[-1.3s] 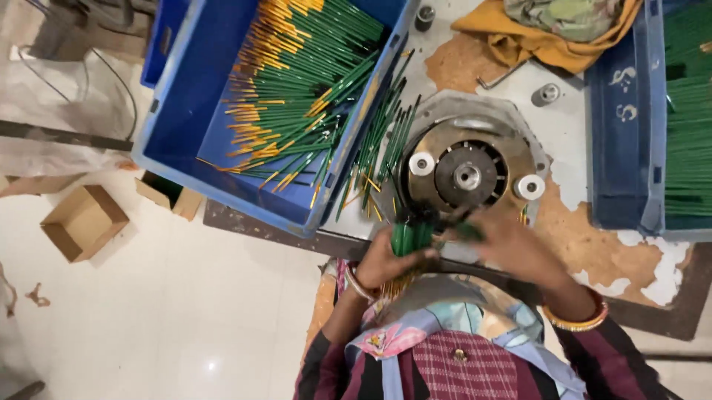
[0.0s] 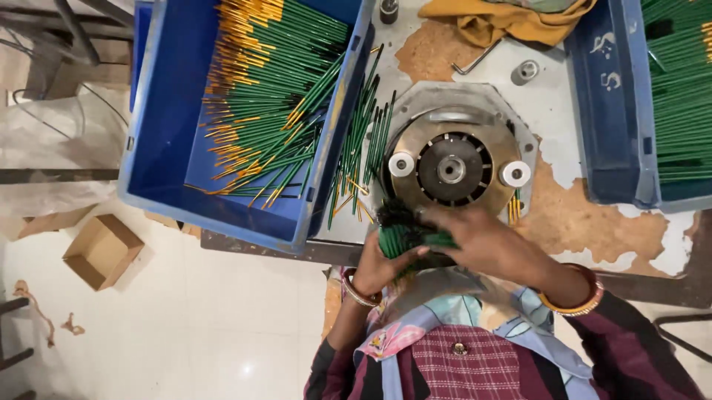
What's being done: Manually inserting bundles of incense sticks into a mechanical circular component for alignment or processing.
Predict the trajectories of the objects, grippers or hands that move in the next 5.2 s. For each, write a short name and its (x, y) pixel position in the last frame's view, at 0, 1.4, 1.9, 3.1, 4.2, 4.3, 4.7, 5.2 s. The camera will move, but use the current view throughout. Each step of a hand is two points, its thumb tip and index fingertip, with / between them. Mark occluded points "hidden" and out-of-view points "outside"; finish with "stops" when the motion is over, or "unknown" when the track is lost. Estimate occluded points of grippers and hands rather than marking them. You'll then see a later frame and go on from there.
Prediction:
bundle of green sticks with yellow tips: (398, 244) (393, 240) (393, 237) (402, 239) (373, 239) (372, 241) (394, 246) (394, 252)
small bunch of green sticks: (438, 238) (477, 191) (474, 165) (432, 229) (457, 172) (457, 172) (484, 183) (469, 206)
left hand: (424, 251)/(419, 234) (414, 245)/(409, 233) (407, 235)/(404, 224) (422, 248)/(419, 223) (390, 233)/(384, 220) (389, 236)/(385, 223) (416, 248)/(408, 229) (417, 258)/(406, 235)
right hand: (435, 244)/(424, 208) (458, 211)/(451, 181) (481, 174)/(484, 149) (413, 236)/(422, 205) (463, 179)/(465, 149) (465, 183)/(465, 153) (452, 191)/(464, 191) (444, 192)/(433, 193)

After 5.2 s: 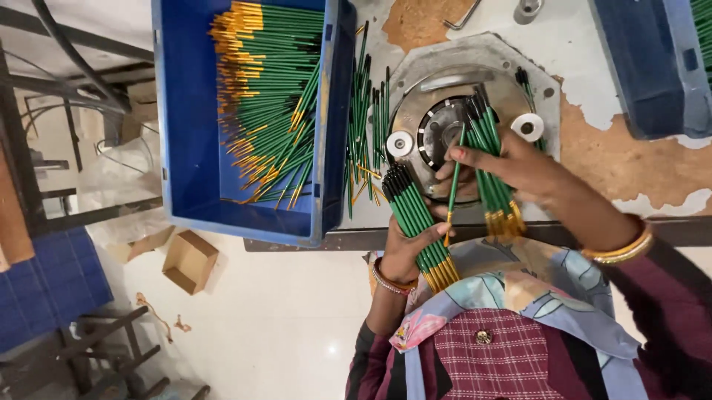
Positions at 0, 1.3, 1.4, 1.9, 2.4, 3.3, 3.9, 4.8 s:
bundle of green sticks with yellow tips: (418, 226) (418, 202) (421, 200) (398, 203) (400, 209) (412, 213) (417, 213) (415, 218)
small bunch of green sticks: hidden hidden hidden hidden hidden (606, 80) (482, 127) (620, 83)
left hand: (443, 228)/(429, 206) (428, 193)/(429, 182) (434, 198)/(433, 182) (412, 193)/(403, 187) (416, 201)/(408, 195) (427, 204)/(424, 199) (431, 211)/(432, 205) (424, 208)/(422, 196)
right hand: (458, 154)/(449, 157) outside (702, 30)/outside (543, 77)/(540, 93) (472, 129)/(473, 126) (573, 91)/(573, 102) (478, 132)/(491, 133) (572, 86)/(574, 115)

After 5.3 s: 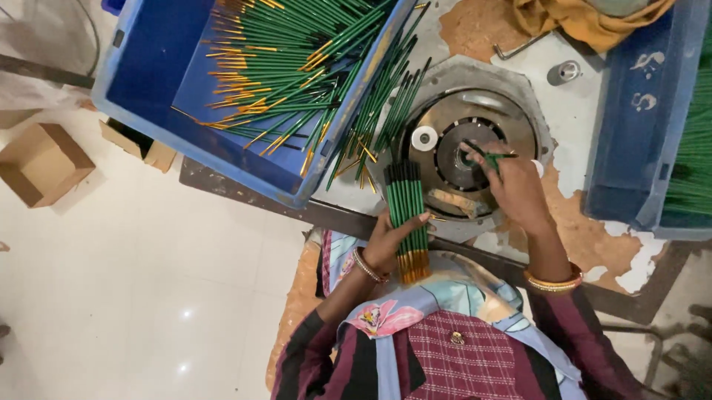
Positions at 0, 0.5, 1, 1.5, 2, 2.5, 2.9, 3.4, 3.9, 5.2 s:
small bunch of green sticks: (487, 158) (475, 202) (491, 159) (558, 170) (630, 189) (485, 159) (506, 182) (618, 188) (487, 161) (487, 161)
left hand: (422, 217)/(420, 209) (436, 229)/(434, 203) (420, 217)/(416, 207) (426, 229)/(424, 215) (424, 216)/(420, 206) (413, 215)/(413, 205) (424, 231)/(420, 216) (414, 215)/(412, 207) stops
right hand: (485, 163)/(482, 152) (471, 202)/(477, 199) (491, 169)/(496, 153) (512, 164)/(505, 168) (585, 171)/(579, 183) (488, 171)/(494, 165) (495, 177)/(494, 169) (572, 162)/(563, 172) (487, 172)/(479, 146) (486, 171)/(489, 161)

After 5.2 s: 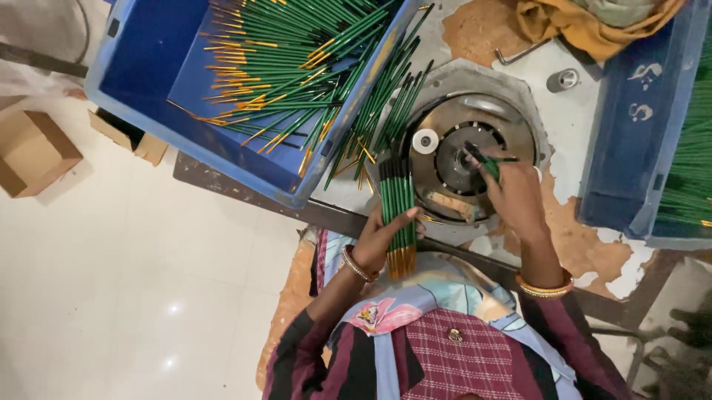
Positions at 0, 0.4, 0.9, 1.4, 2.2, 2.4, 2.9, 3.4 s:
bundle of green sticks with yellow tips: (397, 216) (406, 216) (409, 214) (395, 219) (397, 221) (390, 217) (371, 213) (366, 213)
small bunch of green sticks: (485, 162) (561, 165) (576, 185) (487, 168) (583, 194) (482, 168) hidden hidden
left hand: (409, 212)/(409, 204) (425, 224)/(424, 211) (420, 221)/(423, 206) (411, 215)/(411, 210) (409, 224)/(409, 202) (405, 211)/(402, 199) (383, 196)/(390, 191) (375, 189)/(371, 194)
right hand: (484, 173)/(487, 163) (516, 153)/(510, 152) (543, 177)/(548, 175) (485, 176)/(488, 163) (560, 174)/(562, 175) (489, 177)/(497, 157) (472, 183)/(472, 160) (518, 163)/(534, 156)

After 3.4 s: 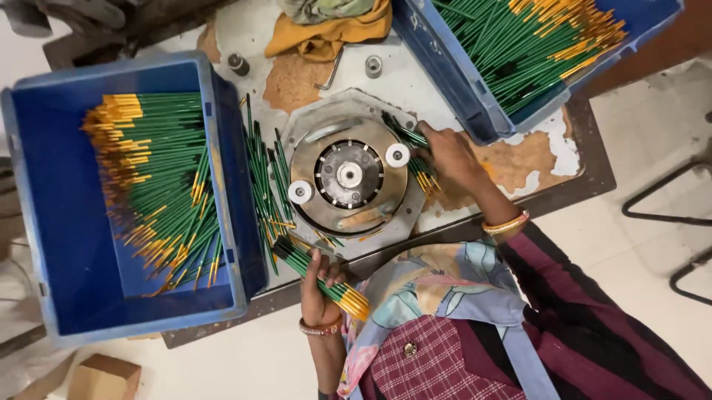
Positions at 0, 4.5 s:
left hand: (313, 254)/(314, 260) (175, 211)/(168, 203)
right hand: (413, 148)/(422, 132) (543, 16)/(545, 36)

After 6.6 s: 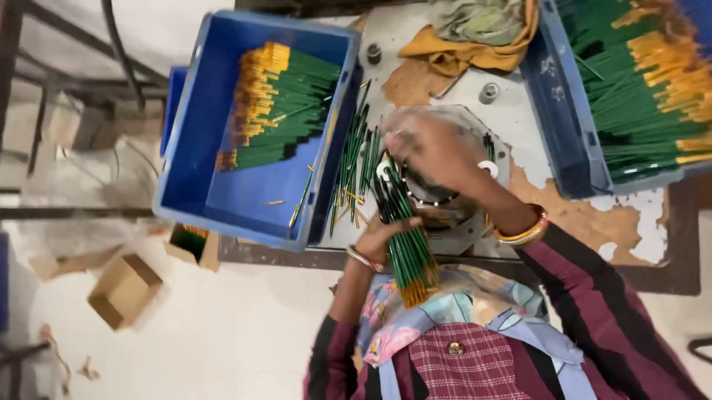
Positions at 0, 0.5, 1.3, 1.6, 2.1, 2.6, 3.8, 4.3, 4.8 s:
thick bundle of green sticks with yellow tips: (405, 239) (404, 253) (365, 239) (368, 242) (280, 246) (269, 253) (271, 253) (261, 264) (387, 276)
single green stick: hidden hidden hidden hidden hidden hidden (324, 244) (386, 180) (332, 194)
left hand: (411, 220)/(407, 204) (405, 231)/(405, 217) (361, 216)/(356, 211) (360, 217)/(354, 213) (246, 214)/(247, 206) (232, 222)/(238, 218) (236, 218)/(245, 211) (224, 239)/(227, 232) (385, 256)/(375, 230)
right hand: (393, 136)/(395, 125) (371, 207)/(371, 199) (402, 259)/(401, 246) (407, 262)/(411, 252) (414, 269)/(415, 269) (401, 284)/(391, 281) (314, 251)/(308, 236) (395, 164)/(400, 168) (349, 204)/(344, 187)

